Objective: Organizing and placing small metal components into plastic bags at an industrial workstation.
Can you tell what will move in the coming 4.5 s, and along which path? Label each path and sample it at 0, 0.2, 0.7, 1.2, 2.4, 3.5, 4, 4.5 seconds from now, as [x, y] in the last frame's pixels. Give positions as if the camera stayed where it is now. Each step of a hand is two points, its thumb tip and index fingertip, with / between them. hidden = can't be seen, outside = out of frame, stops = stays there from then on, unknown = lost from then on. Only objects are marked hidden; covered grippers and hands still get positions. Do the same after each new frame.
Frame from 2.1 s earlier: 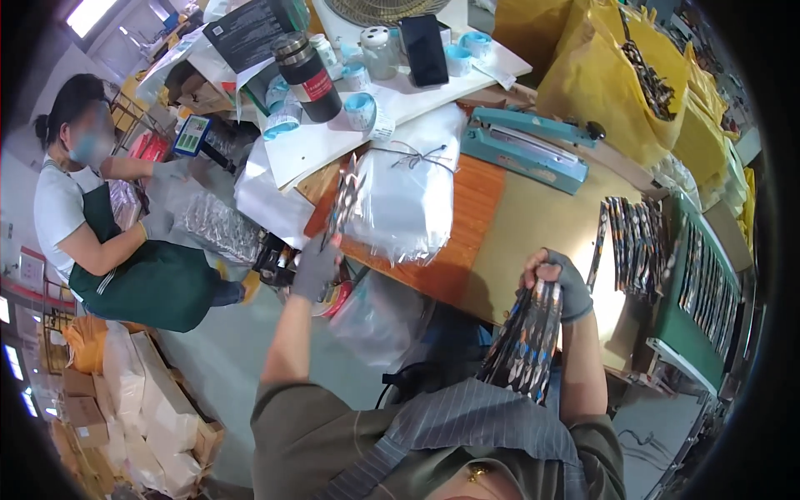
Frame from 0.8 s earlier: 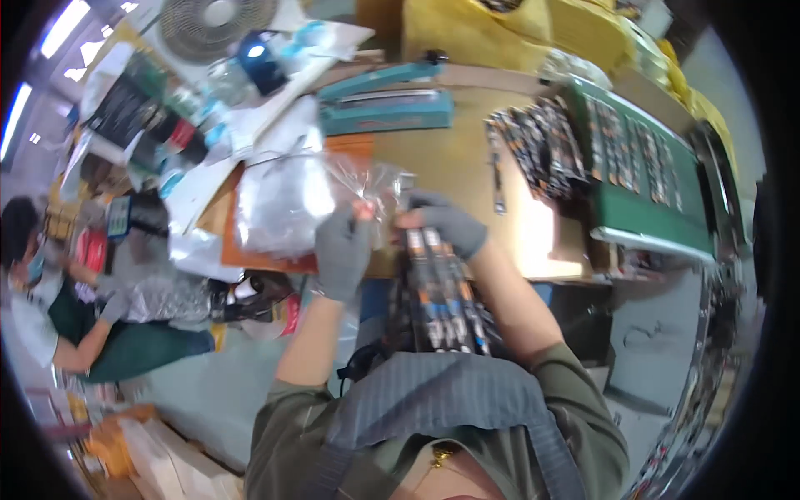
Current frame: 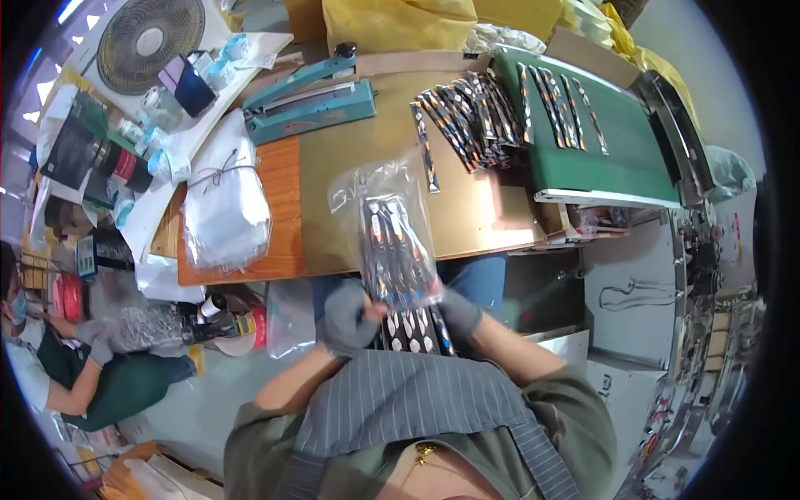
bundle of wrapped chopsticks: [400, 275] [377, 261] [361, 160] [345, 159] [319, 173] hidden hidden [307, 185]
small clear plastic bag: [388, 231] [373, 257] [361, 157] [345, 156] [319, 171] hidden hidden [307, 185]
teal heat sealer arm: [300, 80] [300, 80] [300, 80] [300, 80] [299, 106] hidden hidden [319, 87]
small bunch of wrapped chopsticks: hidden hidden hidden hidden hidden [667, 127] [667, 127] [650, 112]
left hand: [385, 304]/[369, 310] [386, 271]/[367, 279] [299, 110]/[302, 111] [317, 116]/[326, 111] [309, 147]/[306, 150] [577, 134]/[552, 114] [579, 131]/[541, 119] [606, 129]/[577, 114]
right hand: [416, 277]/[390, 260] [405, 251]/[416, 238] [421, 94]/[426, 91] [353, 138]/[371, 113] [347, 80]/[356, 81] unknown

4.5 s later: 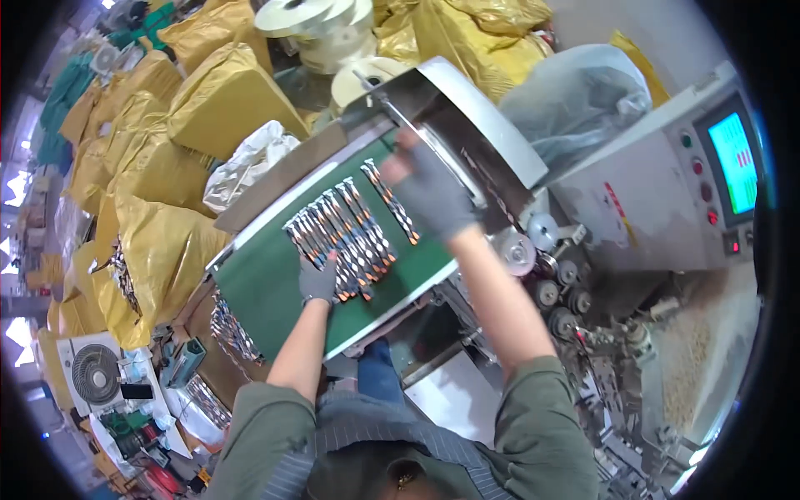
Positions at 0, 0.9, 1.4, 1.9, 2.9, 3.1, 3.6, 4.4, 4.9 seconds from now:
small bunch of wrapped chopsticks: [340, 241] [204, 416] [208, 451] [202, 444] [191, 431] stops
bundle of wrapped chopsticks: [234, 331] [234, 331] [234, 331] [234, 331] [239, 377] [214, 400] [253, 445] [257, 447] [266, 442]
small clear plastic bag: hidden hidden hidden hidden hidden hidden hidden [218, 431] [254, 418]
left hand: [332, 254]/[302, 257] [226, 423]/[230, 411] [207, 441]/[211, 440] [188, 404]/[179, 398] [227, 363]/[236, 355] [235, 402]/[214, 382] [249, 436]/[254, 421] [223, 444]/[227, 439] [261, 449]/[264, 449]
right hand: [404, 167]/[428, 142] [233, 447]/[218, 415] [227, 464]/[221, 450] [242, 419]/[238, 404] [229, 361]/[231, 357] [221, 408]/[206, 373] [233, 436]/[227, 423] [232, 431]/[229, 426] [266, 436]/[263, 426]

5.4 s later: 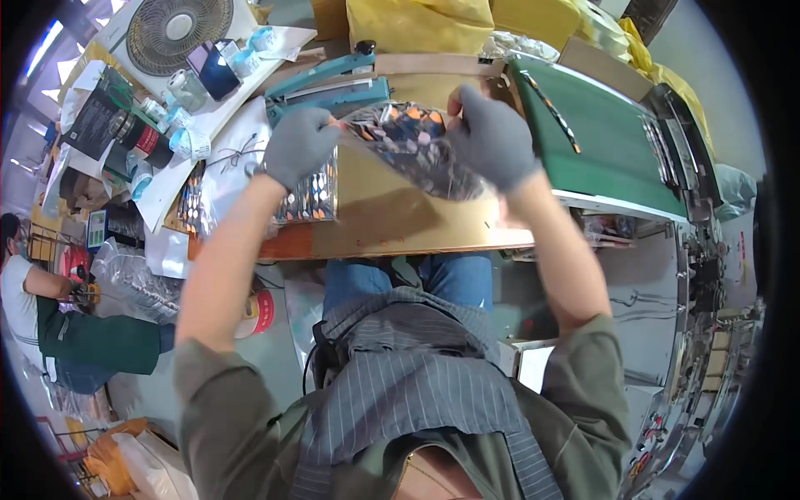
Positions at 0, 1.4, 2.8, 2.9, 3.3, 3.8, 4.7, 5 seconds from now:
teal heat sealer arm: [321, 74] [305, 76] [326, 73] stops
bundle of wrapped chopsticks: [412, 147] [343, 164] [300, 173] stops
small clear plastic bag: [410, 150] [344, 162] [300, 173] stops
large clear plastic bag: [304, 306] [304, 306] [304, 306] [304, 306] [304, 306] [274, 311] [203, 308] [187, 348]
left hand: [346, 116]/[343, 119] [328, 129]/[327, 130] [272, 318]/[272, 324] [315, 350]/[311, 351] [368, 345]/[356, 346] [354, 338]/[353, 352] [253, 366]/[261, 367] [255, 387]/[268, 389]
right hand: [460, 122]/[462, 115] [328, 37]/[346, 40] [393, 202]/[390, 201] [399, 217]/[397, 223] [400, 230]/[405, 233] [401, 225]/[409, 233] [285, 331]/[260, 295] [263, 333]/[240, 330]

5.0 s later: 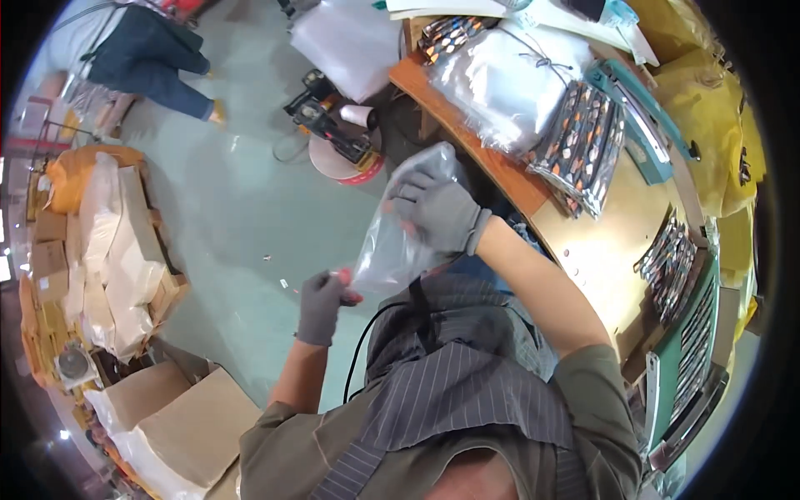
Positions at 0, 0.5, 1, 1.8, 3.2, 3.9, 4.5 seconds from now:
bundle of wrapped chopsticks: [579, 144] [579, 144] [579, 144] [561, 134] hidden hidden hidden
small clear plastic bag: [579, 144] [579, 144] [579, 144] [561, 134] hidden hidden hidden
large clear plastic bag: [402, 225] [446, 237] [325, 262] [312, 274] [433, 215] [356, 184] [336, 162]
left hand: [342, 271]/[351, 281] [393, 292]/[372, 276] [129, 450]/[137, 428] [254, 249]/[243, 233] [455, 353]/[460, 347] [288, 127]/[280, 123] [233, 187]/[215, 175]
right hand: [410, 229]/[389, 205] [423, 339]/[423, 315] [402, 260]/[395, 234] [570, 149]/[607, 176] [404, 266]/[396, 235] [403, 256]/[402, 241] [501, 138]/[514, 98]

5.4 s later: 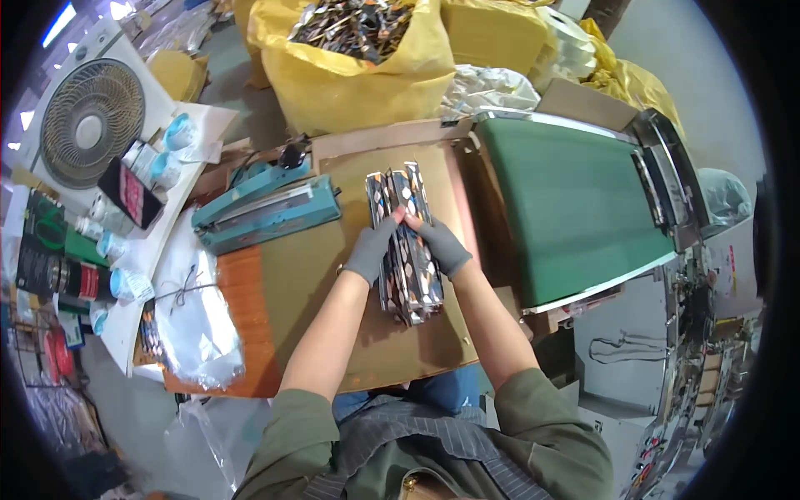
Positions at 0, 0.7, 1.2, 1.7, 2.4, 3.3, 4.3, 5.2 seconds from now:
teal heat sealer arm: [252, 190] [252, 190] [252, 190] [252, 190] [252, 190] [252, 190] [225, 200] [241, 191]
bundle of wrapped chopsticks: [404, 244] [314, 426] [325, 444] [367, 429] [401, 440] [325, 360] [265, 281] [271, 301]
small clear plastic bag: hidden hidden [187, 350] [263, 372] [401, 431] [320, 370] [262, 276] [270, 297]
left hand: [399, 211]/[402, 230] [328, 410]/[327, 358] [203, 335]/[198, 332] [254, 346]/[250, 332] [363, 386]/[354, 373] [259, 303]/[270, 272] [261, 242]/[264, 239] [257, 292]/[250, 282]
right hand: [410, 217]/[398, 221] [282, 391]/[278, 317] [291, 374]/[285, 372] [330, 349]/[313, 338] [375, 402]/[378, 388] [423, 270]/[426, 260] [247, 146]/[269, 137] [366, 315]/[377, 269]

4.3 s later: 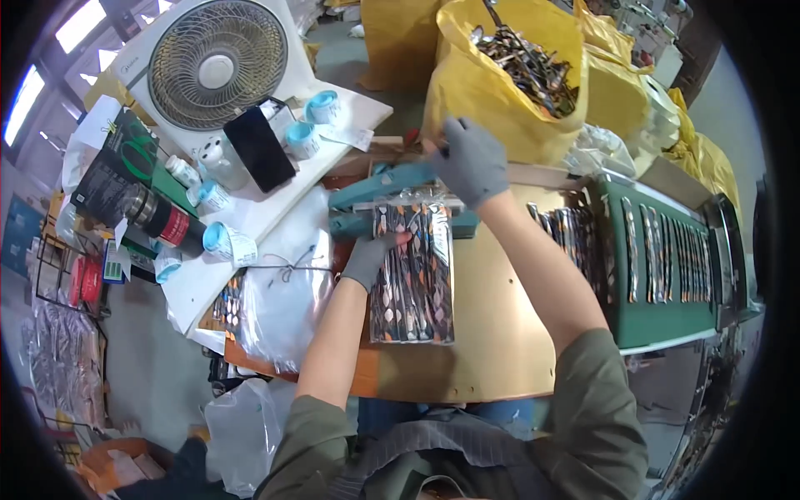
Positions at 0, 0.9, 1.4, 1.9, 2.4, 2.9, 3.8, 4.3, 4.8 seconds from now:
teal heat sealer arm: [385, 184] [405, 181] stops
bundle of wrapped chopsticks: [412, 272] [397, 293] [389, 304] stops
small clear plastic bag: [412, 267] [397, 289] [389, 304] stops
bundle of wrapped chopsticks: [569, 244] [569, 244] [569, 244] [569, 244] [569, 244] [546, 257] [459, 333] [483, 433] [464, 412]
small clear plastic bag: hidden hidden [300, 317] [453, 378] [358, 322] [479, 255] [409, 279] [430, 386] [467, 399]
left hand: [405, 235]/[403, 233] [374, 280]/[364, 269] [300, 294]/[301, 295] [404, 368]/[419, 378] [398, 325]/[401, 317] [547, 249]/[510, 231] [442, 352]/[442, 307] [431, 368]/[445, 345] [432, 461]/[416, 457]
right hand: [429, 142]/[449, 141] [483, 327]/[503, 288] [510, 367]/[517, 349] [482, 330]/[491, 329] [668, 252]/[678, 259] [561, 226]/[592, 218] [477, 388]/[526, 299] [492, 387]/[461, 355] [484, 449]/[455, 421]

